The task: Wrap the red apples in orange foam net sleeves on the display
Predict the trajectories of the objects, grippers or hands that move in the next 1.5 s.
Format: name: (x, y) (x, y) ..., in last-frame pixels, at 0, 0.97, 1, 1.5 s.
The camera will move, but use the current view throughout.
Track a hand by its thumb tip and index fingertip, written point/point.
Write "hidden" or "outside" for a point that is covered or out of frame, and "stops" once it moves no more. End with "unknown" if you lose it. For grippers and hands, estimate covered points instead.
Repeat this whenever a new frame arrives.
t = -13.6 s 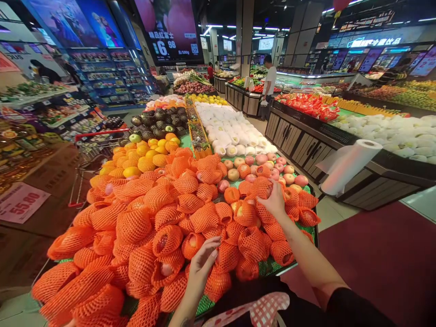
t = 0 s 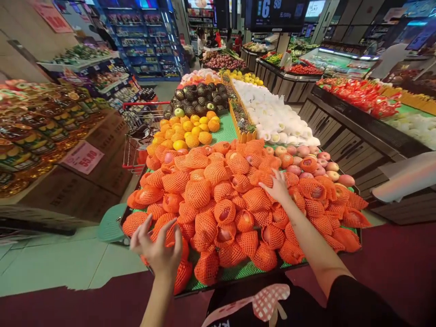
orange foam net sleeve: (266, 173) (337, 212) (336, 213) (336, 237)
left hand: (176, 226)/(174, 222) (243, 175)/(241, 174) (248, 178)/(246, 176) (330, 224)/(327, 230)
right hand: (261, 183)/(266, 177) (340, 208)/(335, 203) (340, 210)/(334, 206) (334, 234)/(335, 233)

